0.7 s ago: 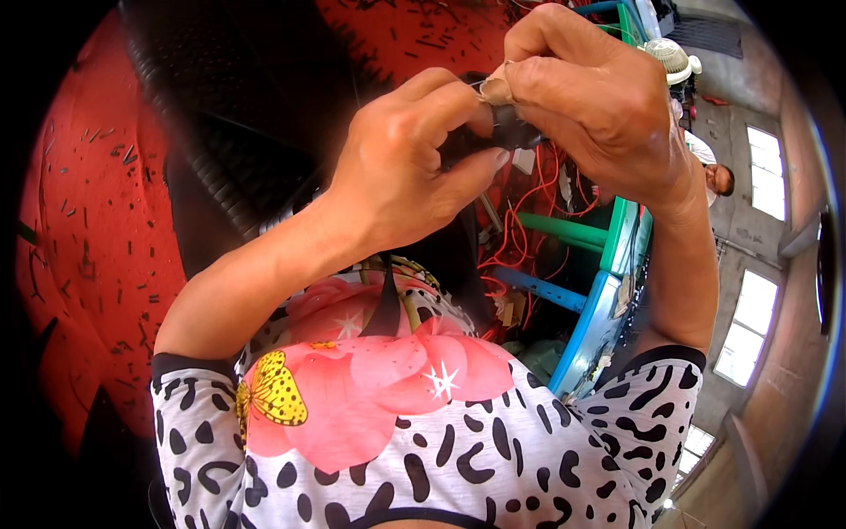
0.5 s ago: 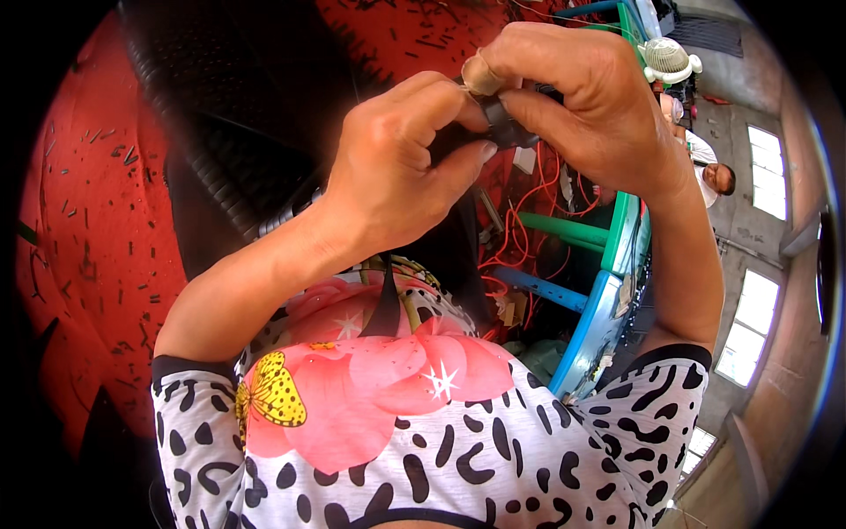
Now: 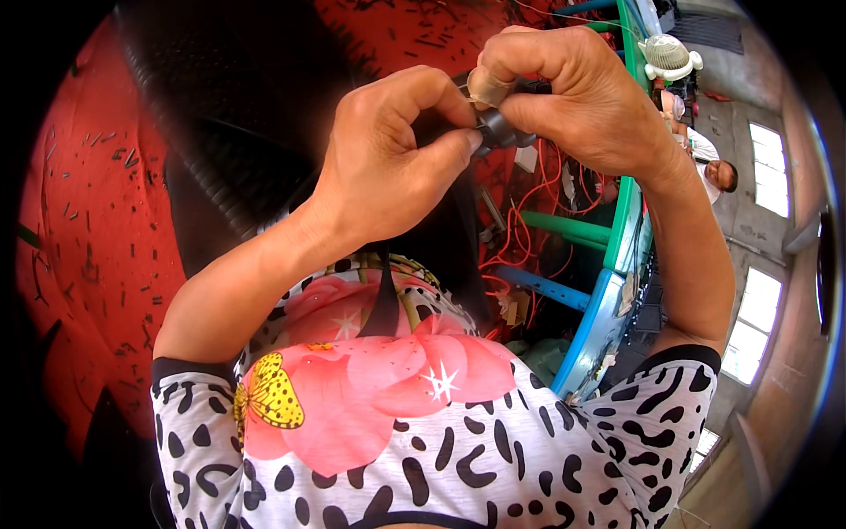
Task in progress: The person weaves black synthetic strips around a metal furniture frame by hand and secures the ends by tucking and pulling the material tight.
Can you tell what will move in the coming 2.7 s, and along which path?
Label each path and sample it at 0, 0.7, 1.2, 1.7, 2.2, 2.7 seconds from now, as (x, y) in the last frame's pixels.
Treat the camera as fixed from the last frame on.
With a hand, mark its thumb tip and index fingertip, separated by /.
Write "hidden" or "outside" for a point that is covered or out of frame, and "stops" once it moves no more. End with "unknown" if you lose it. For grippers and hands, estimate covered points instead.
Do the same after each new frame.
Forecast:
black synthetic weaving strip: (496, 128) (516, 121) (524, 141) (516, 126) (468, 113) (475, 107)
left hand: (465, 137)/(458, 122) (473, 139)/(469, 124) (478, 148)/(477, 132) (472, 144)/(472, 128) (465, 129)/(452, 115) (462, 127)/(453, 99)
right hand: (514, 106)/(496, 100) (533, 103)/(509, 91) (543, 119)/(520, 110) (533, 106)/(515, 93) (500, 133)/(489, 95) (494, 79)/(474, 67)

